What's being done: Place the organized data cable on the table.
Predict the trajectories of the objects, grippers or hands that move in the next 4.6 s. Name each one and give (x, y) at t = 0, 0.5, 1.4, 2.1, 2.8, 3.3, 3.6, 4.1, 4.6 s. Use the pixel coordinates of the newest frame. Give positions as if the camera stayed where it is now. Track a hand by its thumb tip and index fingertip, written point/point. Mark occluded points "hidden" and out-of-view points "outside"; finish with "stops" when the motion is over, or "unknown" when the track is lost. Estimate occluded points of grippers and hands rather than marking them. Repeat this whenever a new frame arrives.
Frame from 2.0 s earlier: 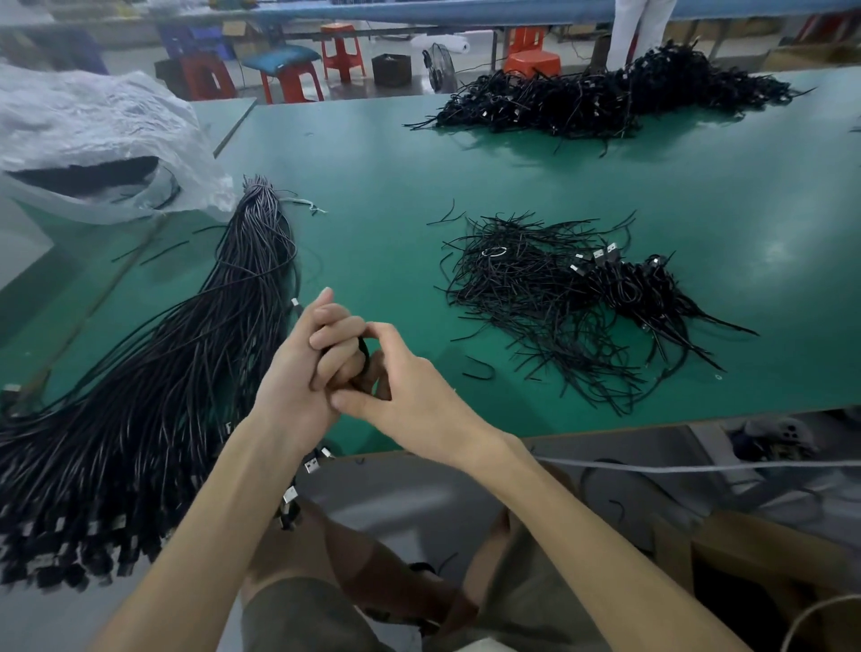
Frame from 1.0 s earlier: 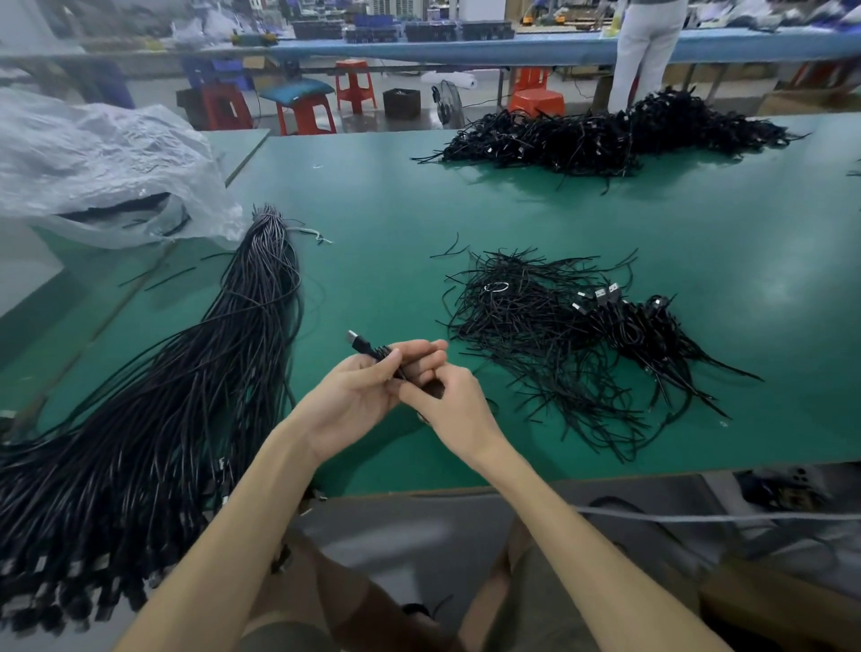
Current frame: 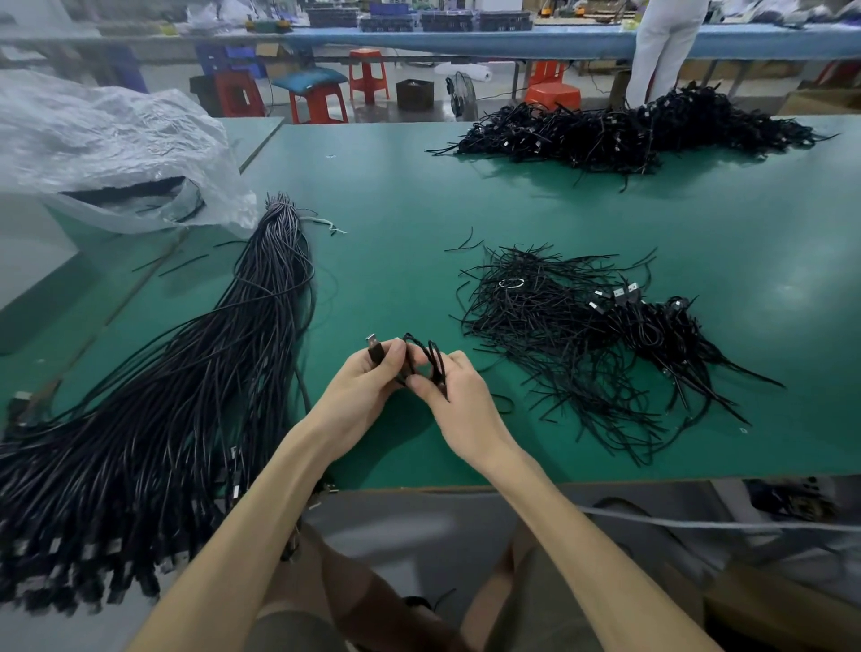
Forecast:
black USB data cable: (422, 362) (414, 376) (406, 379) (409, 364) (428, 371) (425, 369) (424, 368) (422, 367) (428, 382)
left hand: (403, 343)/(424, 364) (418, 353)/(436, 374) (405, 335)/(387, 380) (416, 349)/(415, 359) (416, 359)/(429, 359) (407, 353)/(423, 369) (408, 352)/(416, 374) (419, 356)/(425, 375) (428, 378)/(420, 373)
right hand: (410, 375)/(405, 355) (393, 398)/(402, 363) (393, 392)/(406, 378) (420, 381)/(420, 361) (418, 378)/(409, 364) (410, 382)/(412, 361) (399, 385)/(410, 362) (429, 377)/(433, 386) (454, 384)/(433, 379)

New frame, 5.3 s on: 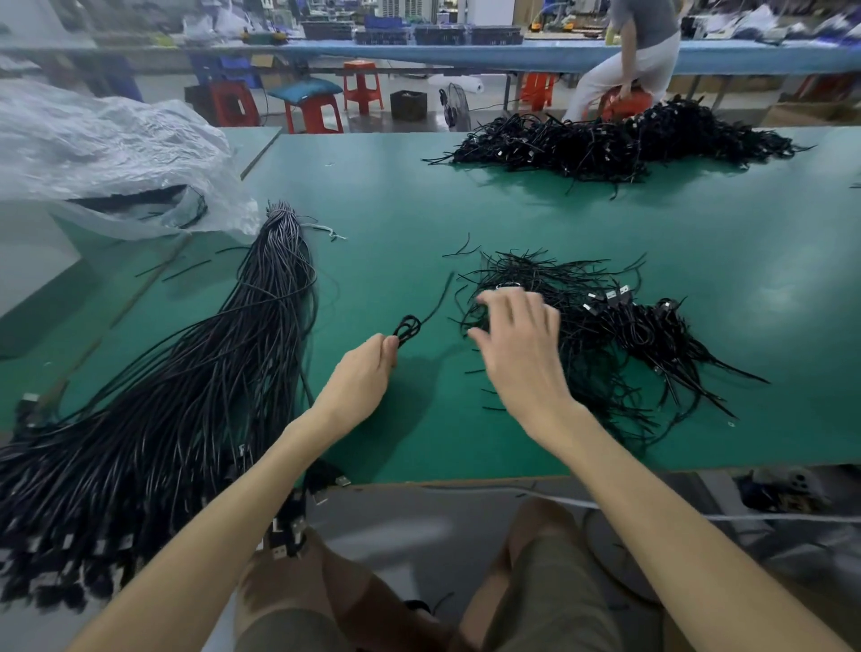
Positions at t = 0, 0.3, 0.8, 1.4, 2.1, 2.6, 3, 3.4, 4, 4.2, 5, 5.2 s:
black USB data cable: (405, 331) (401, 329) (397, 324) (401, 328) (417, 336) (414, 341) (412, 342) (416, 360) (407, 362) (411, 363) (398, 355) (404, 351)
black twist tie: hidden hidden hidden (405, 342) (410, 350) (406, 357) (404, 358) (403, 366) (393, 369) (396, 373) (396, 365) (402, 362)
left hand: (392, 334)/(383, 370) (389, 336)/(390, 371) (385, 331)/(386, 367) (387, 339)/(385, 370) (407, 342)/(396, 377) (403, 335)/(386, 375) (395, 341)/(387, 373) (401, 359)/(389, 378) (393, 352)/(406, 384) (397, 350)/(382, 384) (389, 341)/(397, 373) (391, 339)/(387, 378)
right hand: (474, 333)/(486, 302) (506, 326)/(528, 327) (521, 328)/(526, 333) (412, 353)/(417, 366) (419, 357)/(426, 373) (412, 365)/(423, 378) (406, 358)/(417, 358) (393, 378)/(399, 343) (386, 375)/(394, 363) (392, 379)/(400, 369) (397, 369)/(396, 390) (404, 365)/(398, 381)

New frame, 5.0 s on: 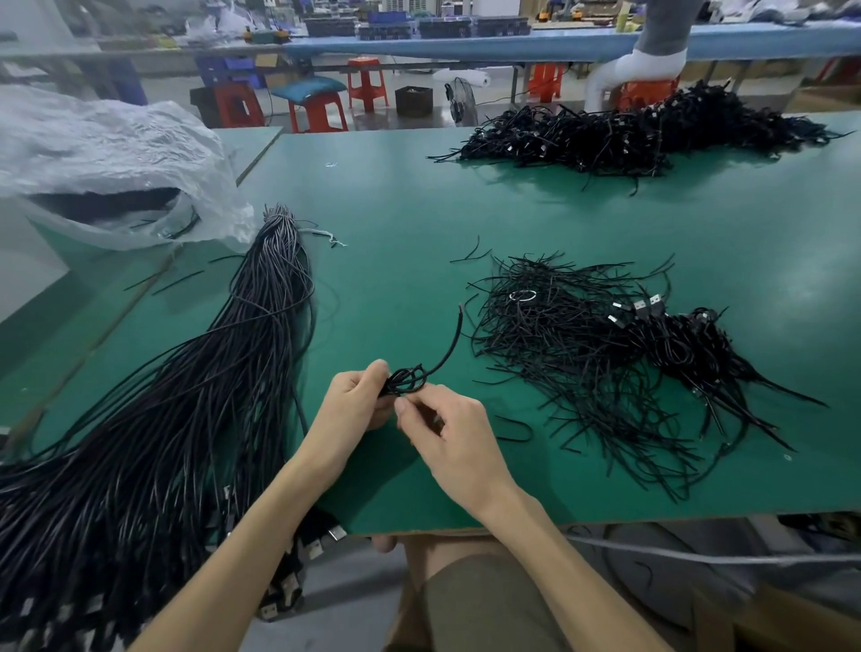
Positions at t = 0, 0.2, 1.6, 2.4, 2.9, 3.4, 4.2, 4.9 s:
black USB data cable: (402, 382) (409, 378) (426, 371) (413, 380) (419, 377) (402, 392) (400, 394) (407, 367)
black twist tie: (400, 394) (406, 391) (423, 385) (414, 391) stops
left hand: (392, 366)/(402, 401) (395, 363)/(390, 409) (425, 365)/(418, 377) (405, 386)/(417, 367) (417, 367)/(412, 372) (397, 361)/(406, 374) (408, 409)/(434, 372) (422, 374)/(386, 393)
right hand: (401, 399)/(400, 423) (409, 395)/(402, 415) (419, 387)/(423, 420) (413, 397)/(409, 419) (413, 392)/(421, 426) (414, 399)/(423, 433) (414, 391)/(414, 422) (411, 396)/(408, 425)

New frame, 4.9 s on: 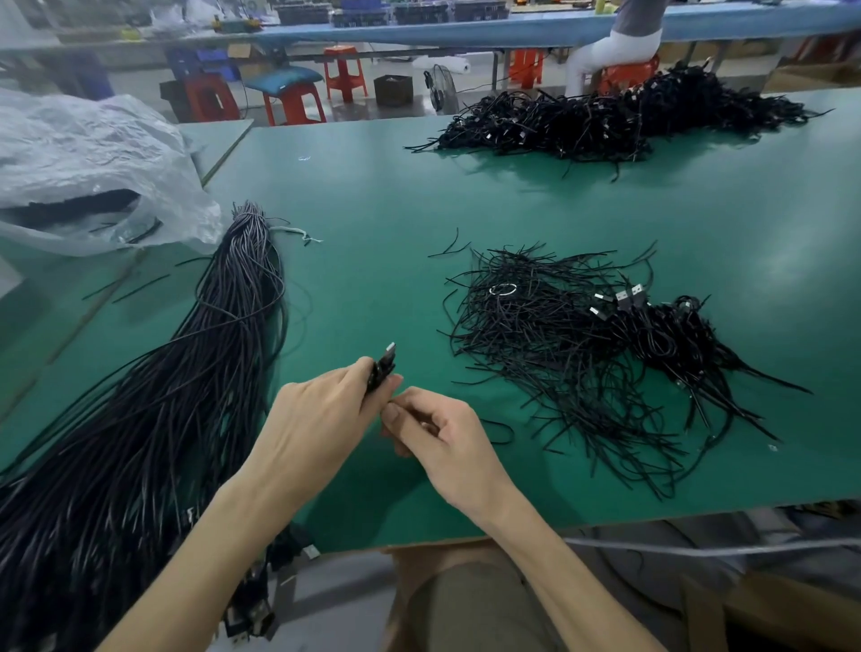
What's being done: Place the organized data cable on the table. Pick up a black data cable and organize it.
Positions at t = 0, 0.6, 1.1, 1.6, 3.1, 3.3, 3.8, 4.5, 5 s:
black USB data cable: (379, 372) (402, 368) (522, 337) (647, 308) hidden hidden hidden hidden hidden
black twist tie: (386, 399) (402, 382) hidden hidden hidden hidden hidden hidden hidden
black USB data cable: hidden hidden hidden hidden (441, 398) (442, 322) (420, 361) (459, 382) (437, 360)
left hand: (395, 379)/(359, 400) (391, 366)/(397, 366) (310, 343)/(324, 344) (235, 371)/(205, 371) (440, 383)/(442, 422) (349, 327)/(385, 319) (278, 286)/(299, 309) (469, 486)/(459, 538) (429, 402)/(453, 402)
right hand: (384, 403)/(383, 434) (414, 381)/(400, 402) (527, 326)/(505, 345) (633, 315)/(666, 313) (477, 386)/(456, 411) (548, 349)/(521, 376) (524, 393)/(513, 393) (511, 345)/(483, 363) (480, 336)/(456, 361)

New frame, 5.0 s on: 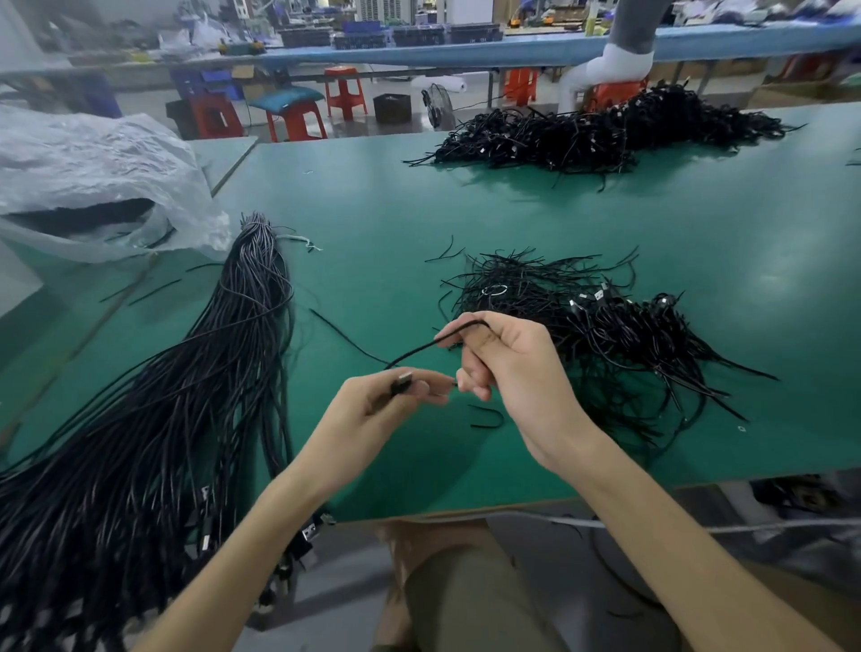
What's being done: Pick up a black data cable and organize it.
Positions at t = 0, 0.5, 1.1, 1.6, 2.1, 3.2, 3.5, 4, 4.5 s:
black USB data cable: (428, 345) (389, 360) (396, 416) (351, 364) (395, 440) (339, 351) (355, 354) (362, 360) (377, 369)
left hand: (421, 385)/(443, 385) (349, 317)/(406, 302) (411, 427)/(411, 467) (326, 323)/(388, 317) (424, 474)/(392, 528) (310, 305)/(329, 329) (322, 310)/(321, 344) (335, 318)/(322, 357) (342, 327)/(350, 362)
right hand: (465, 322)/(443, 344) (412, 381)/(393, 417) (394, 352)/(449, 407) (379, 360)/(396, 437) (390, 337)/(427, 396) (374, 355)/(379, 431) (384, 348)/(379, 418) (325, 406)/(358, 342) (329, 404)/(356, 349)

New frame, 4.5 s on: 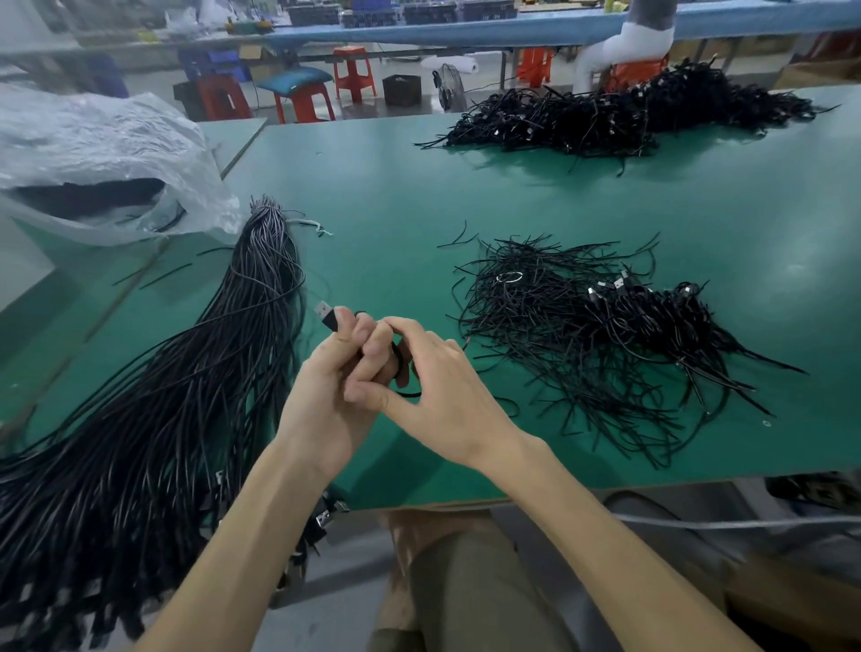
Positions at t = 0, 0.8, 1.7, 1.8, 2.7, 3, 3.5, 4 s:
black USB data cable: (393, 355) (384, 348) (405, 342) (402, 344) (409, 345) (406, 347) (410, 350) (404, 354)
left hand: (357, 312)/(365, 347) (403, 359)/(428, 379) (419, 339)/(435, 361) (417, 335)/(434, 357) (417, 350)/(431, 359) (409, 351)/(418, 364) (411, 354)/(419, 366) (415, 361)/(409, 360)
right hand: (345, 390)/(371, 335) (379, 386)/(386, 340) (400, 368)/(402, 340) (389, 377)/(398, 341) (405, 372)/(407, 336) (398, 377)/(403, 340) (393, 376)/(400, 351) (389, 390)/(395, 364)

